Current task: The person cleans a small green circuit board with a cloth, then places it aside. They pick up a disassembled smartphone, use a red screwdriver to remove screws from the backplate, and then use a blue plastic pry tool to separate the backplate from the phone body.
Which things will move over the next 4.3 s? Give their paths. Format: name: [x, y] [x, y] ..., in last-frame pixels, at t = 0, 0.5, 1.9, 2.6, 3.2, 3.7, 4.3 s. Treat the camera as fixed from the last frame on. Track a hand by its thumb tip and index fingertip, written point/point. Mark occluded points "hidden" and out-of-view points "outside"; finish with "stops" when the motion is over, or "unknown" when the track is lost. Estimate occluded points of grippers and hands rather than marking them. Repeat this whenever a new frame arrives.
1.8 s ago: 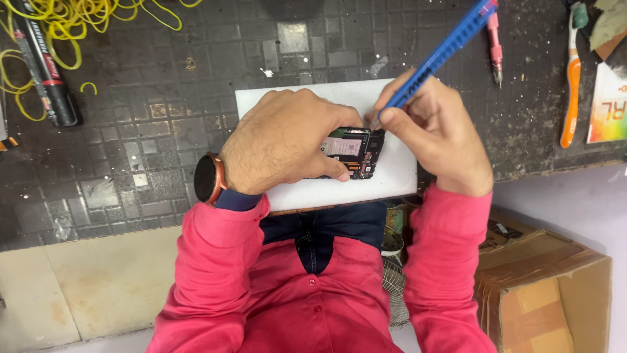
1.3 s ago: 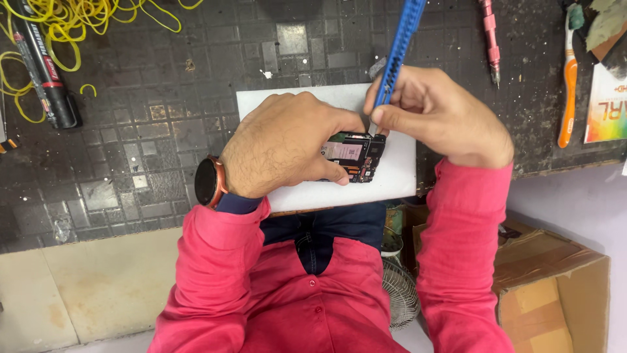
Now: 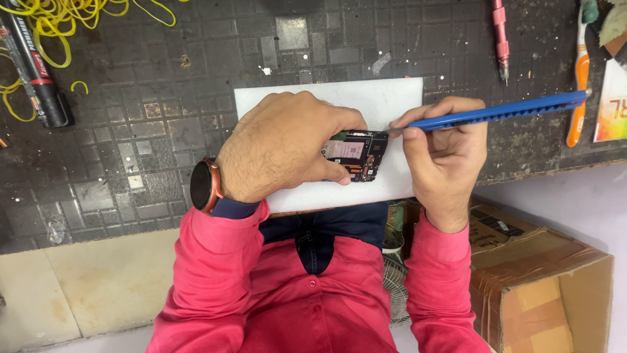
disassembled smartphone: [339, 154] [339, 154] [339, 157] [338, 158] [339, 158] [340, 157] [345, 186]
blue utility knife: [490, 114] [491, 134] [487, 126] [478, 86] [477, 83] [471, 208] [484, 183]
left hand: [347, 182]/[356, 135] [345, 181]/[352, 135] [345, 185]/[354, 141] [344, 183]/[352, 142] [345, 183]/[354, 141] [345, 181]/[348, 139] [356, 210]/[352, 177]
right hand: [408, 126]/[435, 116] [398, 127]/[429, 118] [408, 131]/[434, 126] [400, 119]/[419, 107] [409, 118]/[423, 107] [409, 171]/[441, 176] [426, 158]/[450, 163]

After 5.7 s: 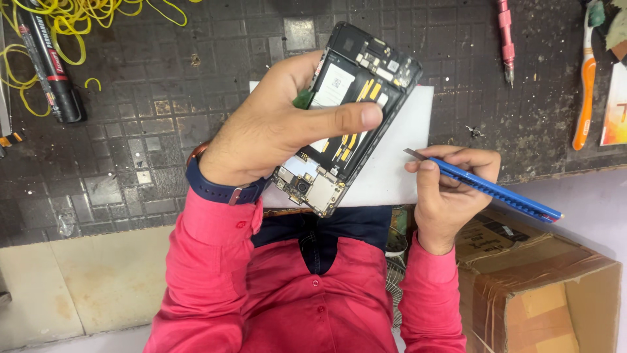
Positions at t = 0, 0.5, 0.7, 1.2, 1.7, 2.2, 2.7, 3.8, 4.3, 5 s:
disassembled smartphone: [345, 120] [367, 132] [369, 149] [366, 168] [389, 146] [399, 138] [402, 139] [384, 75] [370, 87] [347, 90]
blue utility knife: [485, 186] [507, 210] [541, 232] [527, 165] [520, 148] [512, 141] [514, 140] [492, 166] [443, 192] [477, 193]
left hand: [374, 119]/[372, 93] [381, 127]/[394, 83] [380, 148]/[383, 107] [390, 171]/[389, 119] [368, 89]/[402, 112] [362, 169]/[401, 99] [368, 170]/[403, 108] [325, 25]/[370, 37] [353, 56]/[407, 53] [299, 26]/[389, 37]
right hand: [428, 158]/[457, 160] [448, 171]/[483, 176] [475, 189]/[507, 187] [454, 139]/[484, 143] [470, 121]/[484, 124] [471, 115]/[480, 118] [470, 115]/[481, 119] [436, 138]/[460, 135] [374, 175]/[397, 165] [403, 185]/[432, 171]

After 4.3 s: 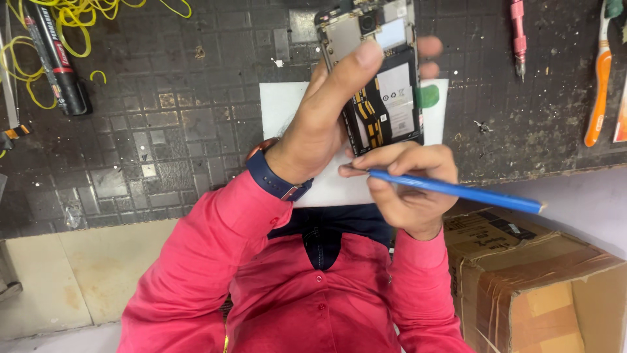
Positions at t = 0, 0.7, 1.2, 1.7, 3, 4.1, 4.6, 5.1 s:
disassembled smartphone: [374, 80] [351, 84] [358, 85] [357, 85] [350, 86] [350, 86] [357, 96] [361, 99]
blue utility knife: [449, 189] [484, 191] [473, 209] [471, 199] [481, 173] [486, 161] [426, 192] [371, 206]
left hand: [357, 47]/[413, 46] [302, 18]/[395, 29] [322, 27]/[403, 39] [339, 34]/[401, 31] [336, 40]/[389, 39] [337, 41]/[389, 43] [352, 36]/[394, 57] [357, 39]/[394, 63]
right hand: [378, 172]/[402, 161] [408, 182]/[438, 168] [421, 180]/[450, 176] [419, 175]/[440, 169] [431, 156]/[444, 153] [442, 153]/[446, 152] [381, 158]/[400, 148] [363, 165]/[372, 153]

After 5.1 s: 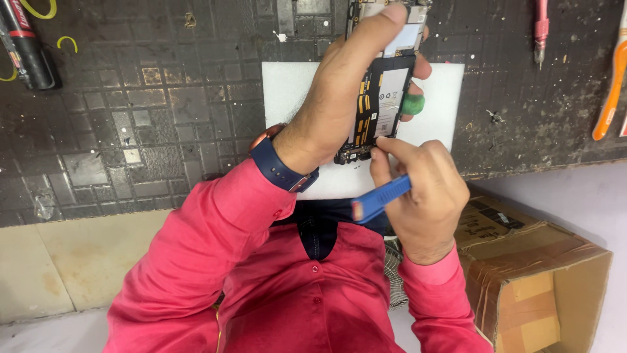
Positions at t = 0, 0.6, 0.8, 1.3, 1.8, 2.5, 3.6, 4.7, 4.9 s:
disassembled smartphone: [382, 78] [380, 76] [380, 78] [388, 83] [387, 82] [389, 85] [394, 88] [401, 101] [402, 100]
blue utility knife: [382, 196] [356, 197] [391, 190] [431, 118] [483, 93] [466, 90] [530, 45] [545, 160] [545, 159]
left hand: [387, 6]/[421, 38] outside/[417, 32] outside/[417, 34] [396, 33]/[418, 59] [404, 33]/[418, 61] [404, 41]/[428, 53] [409, 45]/[435, 60] [403, 77]/[442, 81] [400, 81]/[441, 79]
right hand: [375, 152]/[387, 139] [375, 149]/[380, 142] [389, 134]/[398, 132] [422, 71]/[427, 67] [412, 72]/[426, 67] [418, 71]/[429, 73] [475, 90]/[487, 81] [492, 126]/[521, 135] [491, 126]/[517, 135]

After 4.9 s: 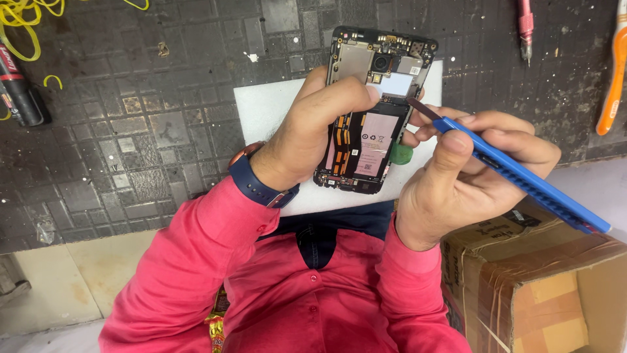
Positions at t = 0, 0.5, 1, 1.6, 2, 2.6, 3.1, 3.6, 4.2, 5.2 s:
disassembled smartphone: [372, 111] [374, 112] [373, 110] [374, 112] [375, 113] [378, 120] [374, 127] [373, 130] [374, 123] [376, 129]
blue utility knife: [511, 170] [510, 129] [486, 103] [485, 79] [484, 57] stops
left hand: [368, 93]/[411, 88] [369, 96]/[405, 88] [373, 83]/[409, 96] [367, 61]/[410, 82] [375, 68]/[411, 83] [388, 93]/[414, 84] [403, 146]/[414, 97] [393, 113]/[412, 83] [384, 87]/[417, 101] [364, 55]/[415, 104]
right hand: [457, 135]/[493, 141] [473, 114]/[484, 119] [478, 96]/[472, 97] [457, 99]/[498, 66] [436, 102]/[462, 87] [420, 95]/[441, 81] [413, 107]/[432, 106] [422, 106]/[447, 92] [430, 104]/[450, 95] [416, 103]/[438, 75]

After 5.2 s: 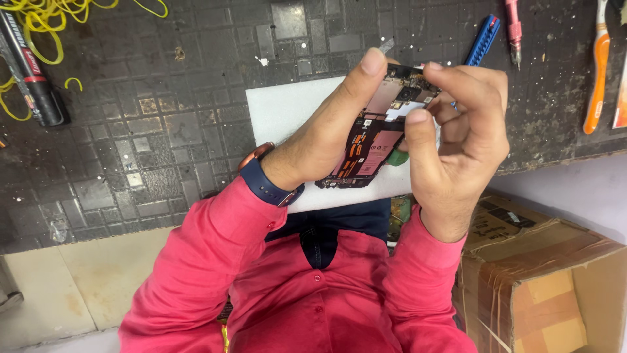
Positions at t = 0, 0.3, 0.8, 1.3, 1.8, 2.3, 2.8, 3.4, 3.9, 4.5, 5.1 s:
disassembled smartphone: [379, 127] [380, 127] [378, 124] [376, 122] [373, 119] stops
left hand: [367, 59]/[414, 104] [368, 58]/[416, 94] [372, 57]/[423, 94] [364, 49]/[427, 85] [360, 50]/[415, 83] [363, 50]/[407, 102] [355, 52]/[414, 87] [359, 47]/[418, 86] [362, 54]/[422, 84] [356, 59]/[404, 94] [359, 55]/[412, 76]
right hand: [415, 103]/[435, 77] [420, 103]/[438, 87] [421, 83]/[434, 83] [417, 96]/[436, 96] [380, 117]/[381, 113] [379, 114]/[388, 113] [373, 117]/[374, 114] [378, 116]/[379, 111] [380, 123]/[377, 115] [375, 112]/[386, 108] [370, 114]/[377, 108]

